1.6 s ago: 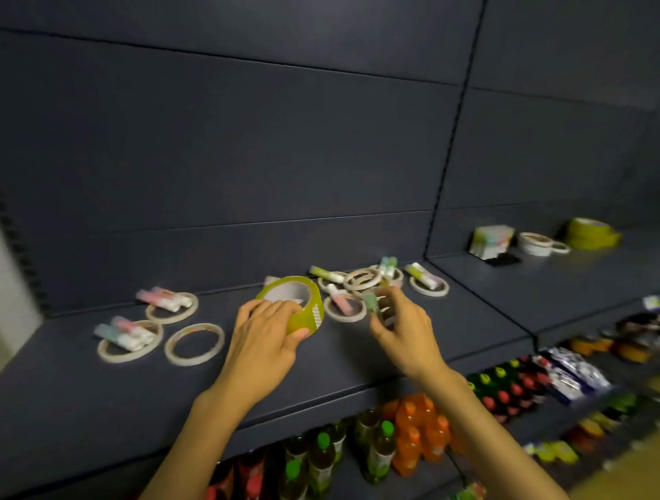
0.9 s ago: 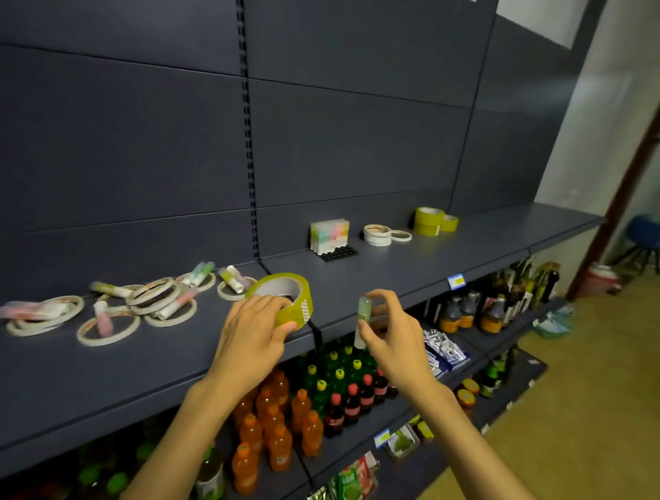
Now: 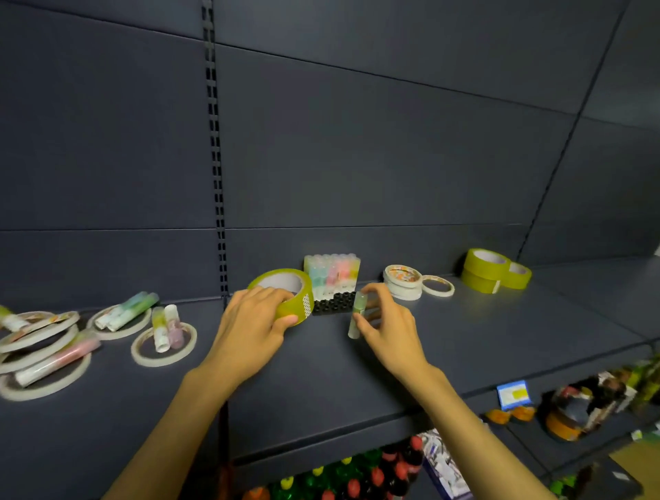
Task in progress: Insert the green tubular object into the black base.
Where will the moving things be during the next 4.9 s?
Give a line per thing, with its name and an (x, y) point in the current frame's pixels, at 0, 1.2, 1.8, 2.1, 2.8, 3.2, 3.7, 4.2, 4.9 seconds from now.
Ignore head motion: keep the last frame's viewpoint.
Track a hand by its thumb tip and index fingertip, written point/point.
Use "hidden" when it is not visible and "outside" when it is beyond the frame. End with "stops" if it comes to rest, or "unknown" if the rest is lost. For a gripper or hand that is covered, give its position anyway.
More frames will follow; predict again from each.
yellow packing tape roll: (282, 295) (307, 265) (329, 251) (397, 244) (564, 232) (549, 252) (565, 254) (567, 255) hidden
green glue stick: (357, 314) (341, 281) (347, 282) hidden hidden hidden hidden hidden hidden
left hand: (295, 315)/(291, 302) (311, 287)/(303, 277) (333, 271)/(329, 263) (395, 264)/(388, 257) (556, 249)/(546, 241) (541, 262)/(531, 256) (545, 259)/(532, 250) (483, 294)/(463, 280) (227, 445)/(208, 401)
right hand: (356, 316)/(361, 296) (336, 279)/(346, 280) (354, 287)/(351, 279) (421, 283)/(417, 278) (556, 282)/(553, 277) (573, 285)/(569, 279) (556, 286)/(552, 280) (485, 293)/(477, 284) (247, 423)/(239, 397)

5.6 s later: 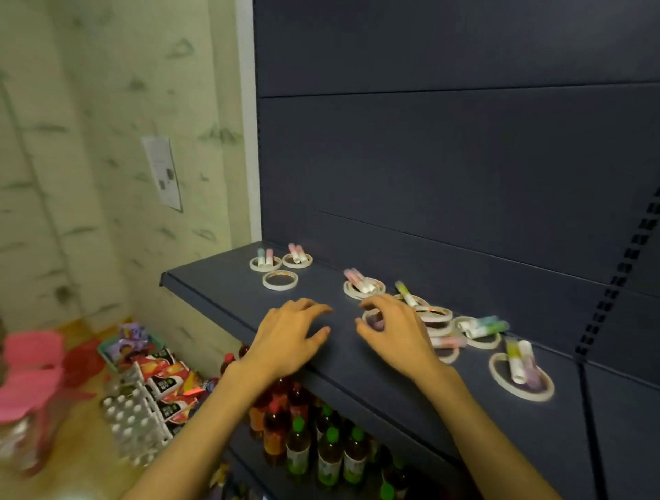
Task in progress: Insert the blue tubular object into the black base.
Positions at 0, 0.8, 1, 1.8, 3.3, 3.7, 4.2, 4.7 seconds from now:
blue glue stick: (261, 257) (261, 257) (261, 257) (270, 261) (651, 452) outside outside outside
thin white tape ring: (279, 279) (279, 279) (277, 279) (294, 276) outside outside outside outside
left hand: (329, 326)/(331, 305) (264, 267)/(270, 257) (256, 257)/(261, 251) (266, 249)/(259, 248) outside outside outside outside
right hand: (356, 319)/(359, 307) (292, 280)/(297, 273) (277, 277)/(282, 272) (295, 287)/(289, 282) outside outside outside outside

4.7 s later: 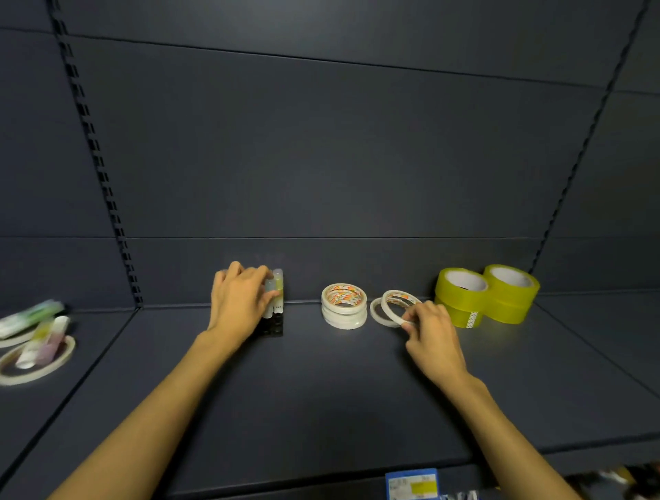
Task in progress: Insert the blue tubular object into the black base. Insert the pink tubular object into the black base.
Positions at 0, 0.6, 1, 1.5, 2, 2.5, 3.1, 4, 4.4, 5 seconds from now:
blue glue stick: (269, 297) (257, 294) (245, 300) (245, 300) hidden hidden hidden hidden hidden hidden
left hand: (275, 295)/(264, 284) (271, 289)/(260, 287) (262, 299)/(261, 276) (166, 364)/(169, 336) outside outside outside outside outside outside
right hand: (408, 325)/(406, 322) (398, 321)/(395, 321) (391, 319)/(385, 309) (236, 354)/(226, 339) outside outside outside outside outside outside

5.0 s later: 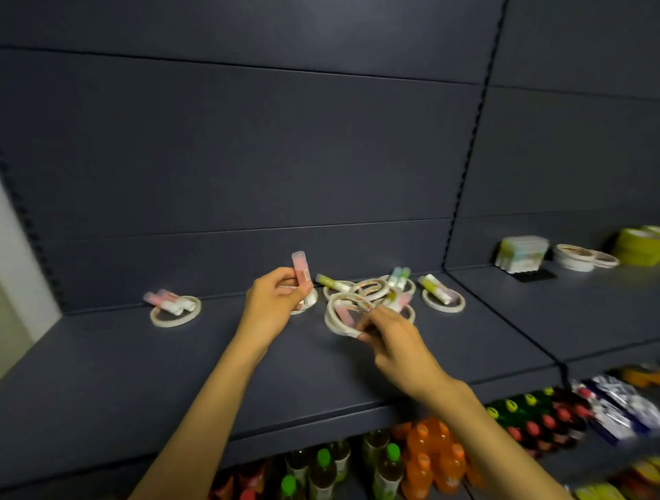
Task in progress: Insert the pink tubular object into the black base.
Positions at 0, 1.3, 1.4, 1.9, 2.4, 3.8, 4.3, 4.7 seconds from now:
pink glue stick: (303, 276) (599, 277) (594, 272) (575, 251) (551, 248) (545, 254) stops
thin white tape ring: (351, 314) (650, 297) (647, 291) (623, 259) (607, 254) (600, 253) stops
left hand: (308, 287)/(308, 280) (605, 274)/(600, 263) (601, 270)/(593, 256) (579, 251)/(581, 239) (557, 251)/(555, 241) (565, 263)/(559, 231) (558, 303)/(542, 278) (498, 366)/(475, 332)
right hand: (365, 335)/(362, 333) outside outside (640, 270)/(640, 269) (620, 262)/(620, 261) (623, 256)/(611, 250) (581, 278)/(573, 274) (515, 321)/(503, 314)

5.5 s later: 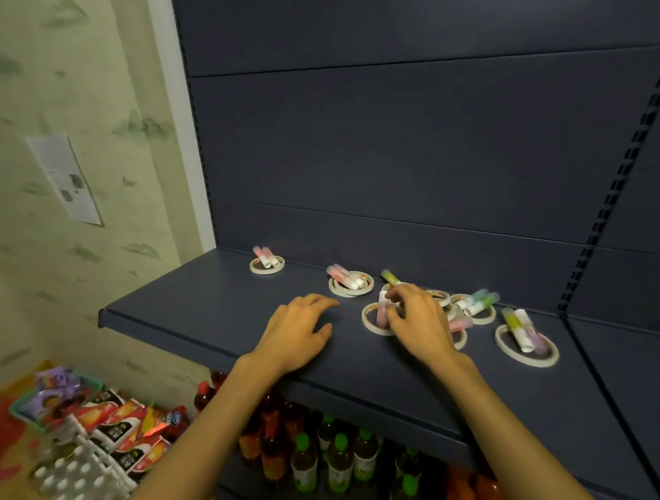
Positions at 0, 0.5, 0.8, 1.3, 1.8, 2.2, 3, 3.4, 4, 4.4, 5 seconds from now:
pink glue stick: (383, 308) (383, 308) (382, 312) (341, 269) (420, 285) (633, 358) outside outside outside stops
thin white tape ring: (384, 319) (384, 319) (384, 319) (369, 321) (462, 339) outside outside outside outside outside outside
left hand: (331, 321)/(339, 296) (368, 307)/(391, 304) (372, 307)/(386, 304) (344, 268)/(347, 264) (425, 289)/(424, 276) (650, 350)/(639, 344) outside outside outside outside outside
right hand: (390, 304)/(386, 300) (403, 310)/(398, 304) (399, 320)/(393, 315) (364, 330)/(365, 329) (469, 367)/(459, 362) outside outside outside outside outside outside

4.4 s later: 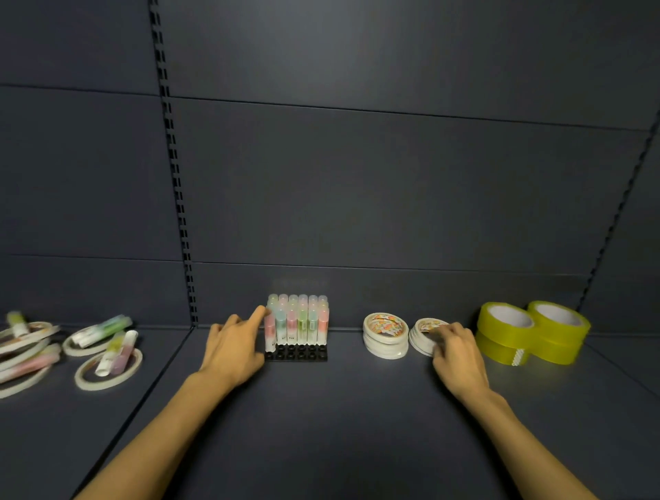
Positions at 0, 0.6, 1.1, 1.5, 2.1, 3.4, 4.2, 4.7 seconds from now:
left hand: (253, 354)/(266, 314) (180, 367)/(184, 323) outside outside outside outside outside outside
right hand: (443, 353)/(433, 338) (257, 357)/(244, 349) outside outside outside outside outside outside

